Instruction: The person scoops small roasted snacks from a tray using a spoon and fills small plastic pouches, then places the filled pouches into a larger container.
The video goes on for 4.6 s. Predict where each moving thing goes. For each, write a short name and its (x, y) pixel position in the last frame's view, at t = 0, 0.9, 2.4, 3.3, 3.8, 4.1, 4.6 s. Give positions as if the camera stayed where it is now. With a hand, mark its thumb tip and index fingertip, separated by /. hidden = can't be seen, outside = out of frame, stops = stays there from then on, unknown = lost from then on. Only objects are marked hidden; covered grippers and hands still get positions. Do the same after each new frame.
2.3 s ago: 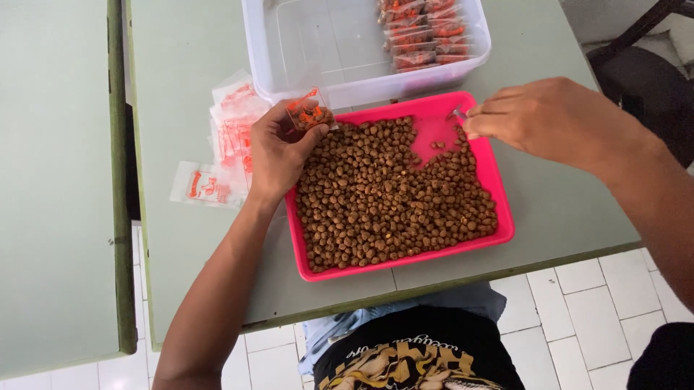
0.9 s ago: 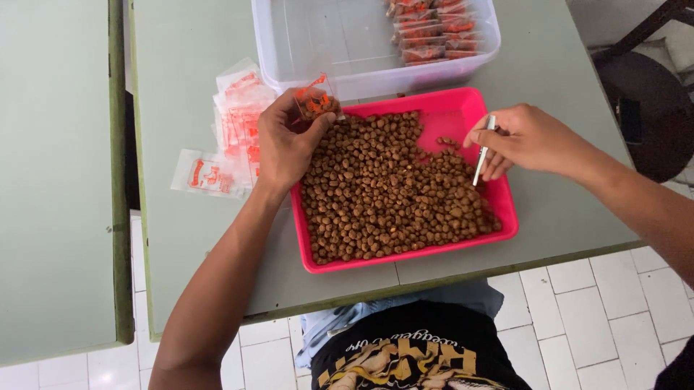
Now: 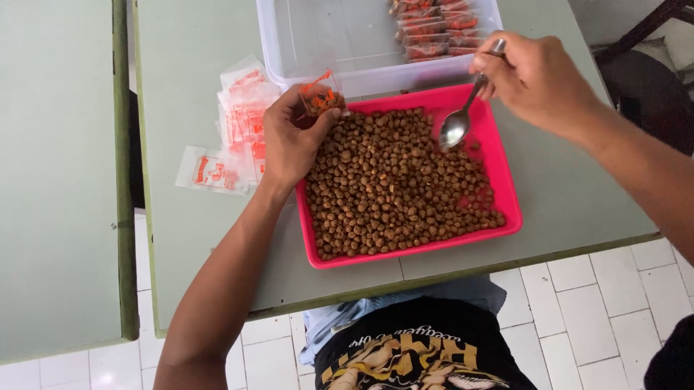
metal spoon: (467, 106) (460, 133) (466, 153) (471, 181) (439, 156) (461, 145) (457, 147)
right hand: (475, 62)/(476, 74) (461, 98)/(459, 105) (465, 126)/(460, 134) (466, 140)/(462, 149) (443, 117)/(435, 131) (465, 93)/(458, 103) (457, 110)/(452, 125)

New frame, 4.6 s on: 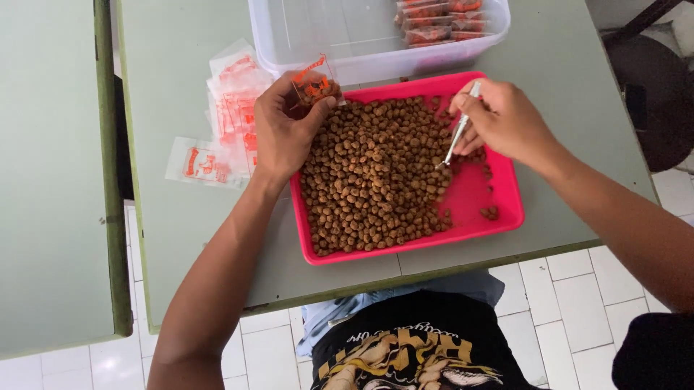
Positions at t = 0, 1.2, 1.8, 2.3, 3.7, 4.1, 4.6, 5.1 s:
metal spoon: (457, 139) (484, 87) (488, 79) (469, 91) (497, 69) (516, 54) (490, 68) (494, 76)
small clear snack pouch with orange print: (316, 83) (313, 80) (318, 78) (316, 78) (382, 129) (355, 108) (351, 99) (346, 105)
left hand: (334, 97)/(327, 84) (331, 93)/(325, 80) (335, 88)/(332, 74) (333, 89)/(325, 73) (391, 154)/(379, 114) (376, 133)/(364, 105) (373, 122)/(369, 99) (363, 126)/(356, 103)
right hand: (457, 100)/(451, 116) (503, 9)/(491, 35) (520, 18)/(506, 43) (488, 28)/(480, 55) (559, 18)/(578, 22) (569, 6)/(567, 16) (517, 20)/(514, 32) (523, 13)/(520, 33)

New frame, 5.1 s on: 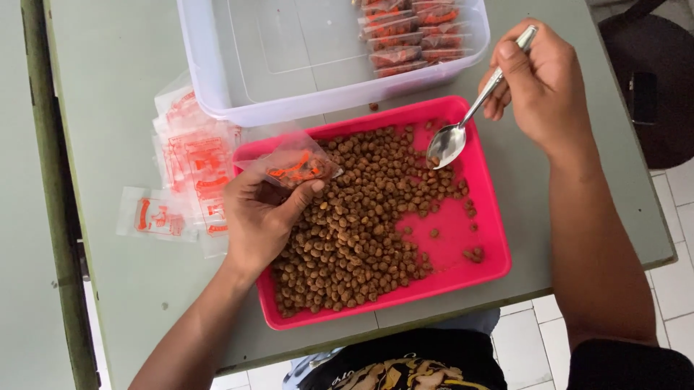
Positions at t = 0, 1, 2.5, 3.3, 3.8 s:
metal spoon: (472, 112) (455, 134) (458, 86) (474, 92) (446, 103)
small clear snack pouch with orange print: (296, 163) (299, 168) (274, 152) (273, 163) (269, 160)
left hand: (319, 184)/(307, 159) (322, 186)/(310, 165) (293, 177)/(292, 148) (284, 166)/(289, 152) (268, 158)/(274, 139)
right hand: (501, 40)/(500, 61) (468, 66)/(468, 86) (509, 22)/(506, 34) (515, 24)/(504, 41) (474, 38)/(468, 52)

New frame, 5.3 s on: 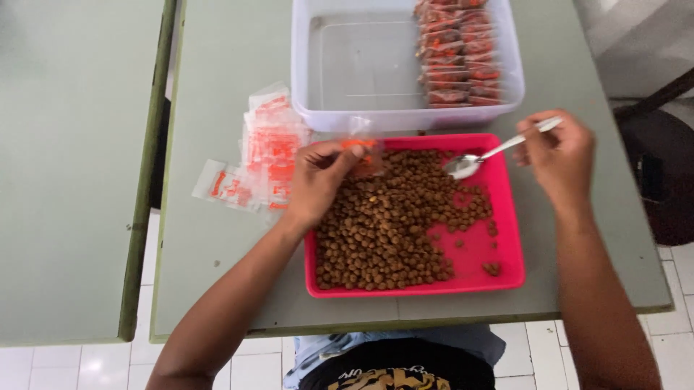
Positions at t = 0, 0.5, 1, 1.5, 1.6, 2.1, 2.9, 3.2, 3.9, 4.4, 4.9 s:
metal spoon: (493, 152) (474, 154) stops
small clear snack pouch with orange print: (363, 153) (428, 82) (434, 43) (438, 42) (444, 47) (447, 57) (457, 36) (457, 42) (468, 51) (458, 52) (453, 53)
left hand: (363, 149)/(370, 149) (424, 71)/(434, 74) (430, 42)/(429, 40) (421, 39)/(427, 32) (421, 38)/(429, 33) (440, 64)/(442, 46) (418, 51)/(421, 26) (412, 43)/(424, 40) (465, 86)/(440, 15) (453, 89)/(433, 41) (451, 86)/(431, 47)
right hand: (524, 124)/(526, 125) (447, 126)/(452, 58) (434, 45)/(428, 36) (448, 37)/(448, 35) (433, 52)/(437, 42) (440, 52)/(449, 47) (475, 35)/(472, 20) (473, 38)/(484, 18) (493, 40)/(500, 43) (492, 36)/(472, 39) (457, 83)/(451, 45)

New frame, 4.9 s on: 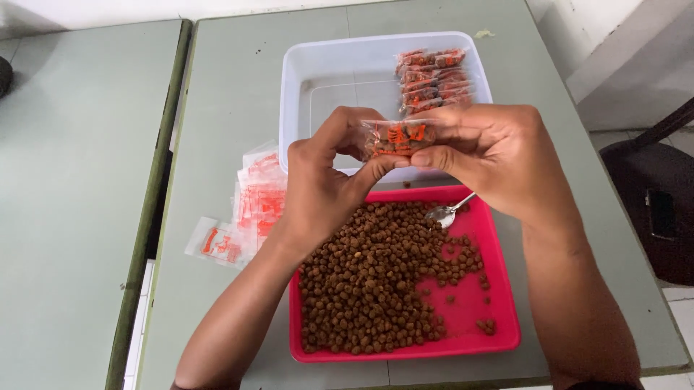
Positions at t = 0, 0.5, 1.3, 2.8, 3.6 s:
small clear snack pouch with orange print: (398, 138) (392, 132) (418, 141) (375, 62) (369, 62)
left hand: (405, 161)/(383, 128) (404, 158)/(396, 133) (422, 183)/(403, 140) (375, 151)/(365, 153) (373, 150)/(366, 147)
right hand: (413, 158)/(405, 123) (409, 152)/(407, 115) (426, 159)/(417, 130) (404, 51)/(396, 54) (388, 71)/(394, 74)

